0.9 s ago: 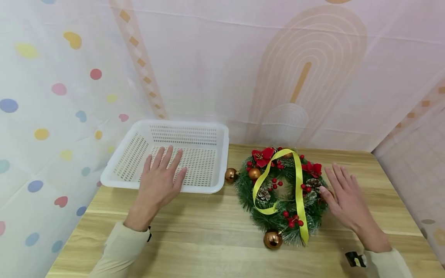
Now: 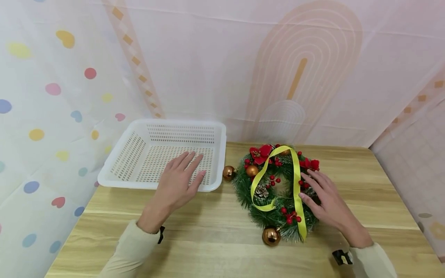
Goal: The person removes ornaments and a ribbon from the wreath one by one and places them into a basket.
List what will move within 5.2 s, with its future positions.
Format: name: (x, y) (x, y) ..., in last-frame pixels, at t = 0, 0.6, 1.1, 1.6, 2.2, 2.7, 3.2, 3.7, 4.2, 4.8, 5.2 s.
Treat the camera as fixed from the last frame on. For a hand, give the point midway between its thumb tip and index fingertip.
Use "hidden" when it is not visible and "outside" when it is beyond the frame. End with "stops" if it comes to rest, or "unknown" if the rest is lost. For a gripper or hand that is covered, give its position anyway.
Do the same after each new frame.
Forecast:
shiny copper ball ornament: (271, 236) (271, 236) (271, 236) (271, 235) (275, 236) (283, 237) (286, 232) (287, 229) (287, 243) (283, 250) (276, 251)
left hand: (194, 164) (224, 185) (258, 227) (268, 231) (269, 231) (275, 231) (278, 227) (279, 226) (278, 240) (277, 238) (273, 240)

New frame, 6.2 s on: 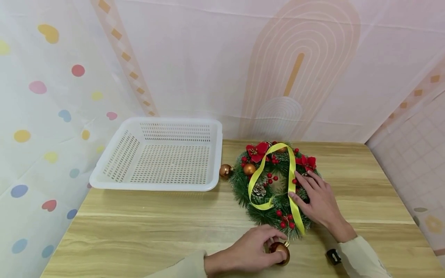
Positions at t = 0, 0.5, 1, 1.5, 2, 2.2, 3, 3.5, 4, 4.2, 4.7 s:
shiny copper ball ornament: (280, 253) (289, 246) (285, 237) (277, 224) (280, 225) (283, 228) (283, 254) (274, 229) (246, 188) (235, 179) (209, 163)
left hand: (276, 243) (283, 236) (281, 225) (274, 212) (279, 214) (282, 216) (287, 241) (275, 219) (242, 180) (231, 171) (203, 155)

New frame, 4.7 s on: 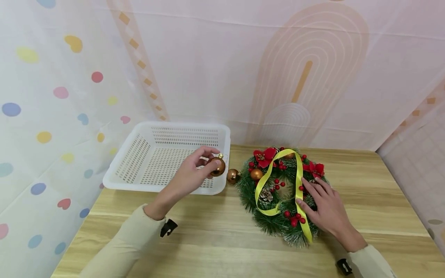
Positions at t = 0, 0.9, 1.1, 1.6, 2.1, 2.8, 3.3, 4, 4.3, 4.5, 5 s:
shiny copper ball ornament: (216, 166) (210, 175) stops
left hand: (211, 158) (199, 155) (212, 161) (222, 168) (222, 168) (221, 168) (220, 168) (221, 167) (246, 175) (251, 170) (255, 173)

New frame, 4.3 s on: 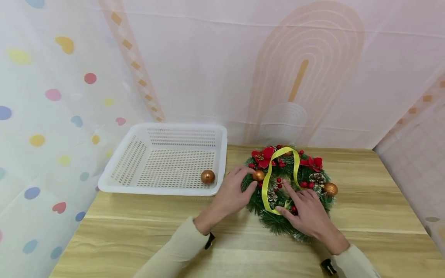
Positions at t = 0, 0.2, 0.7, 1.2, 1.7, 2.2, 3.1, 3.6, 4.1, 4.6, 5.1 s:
small matte orange ball ornament: (259, 175) (259, 175) (260, 175) (266, 172) (277, 169) (277, 166) (260, 161) (244, 156) (231, 155) (234, 150) (220, 142)
left hand: (245, 176) (249, 171) (253, 174) (260, 170) (270, 169) (270, 167) (255, 160) (239, 158) (226, 156) (229, 152) (215, 142)

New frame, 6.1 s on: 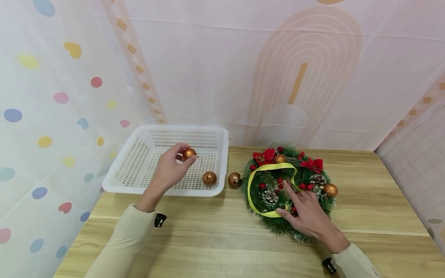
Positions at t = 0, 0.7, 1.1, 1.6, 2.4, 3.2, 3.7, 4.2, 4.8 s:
small matte orange ball ornament: (189, 154) (184, 158) (195, 177) stops
shiny copper ball ornament: (235, 180) (235, 180) (235, 180) (235, 180) (235, 180) (237, 184) (238, 184) (245, 181) (246, 178)
left hand: (185, 154) (180, 157) (185, 156) (208, 163) (240, 182) (233, 177) (231, 178) (237, 175) (239, 171)

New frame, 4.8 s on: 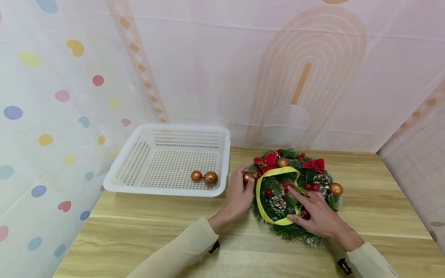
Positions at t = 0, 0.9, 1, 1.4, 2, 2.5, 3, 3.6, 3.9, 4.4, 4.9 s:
shiny copper ball ornament: (248, 178) (248, 191) (248, 190) (247, 186) (240, 178) (222, 165) (200, 159) (197, 163) (160, 158) stops
left hand: (241, 171) (242, 183) (241, 183) (241, 180) (235, 170) (217, 158) (195, 151) (191, 153) (193, 157) (213, 164) (218, 167)
right hand: (277, 200) (277, 200) (277, 200) (277, 201) (277, 200) (277, 201) (277, 201) (277, 201) (277, 201) (277, 201) (274, 191)

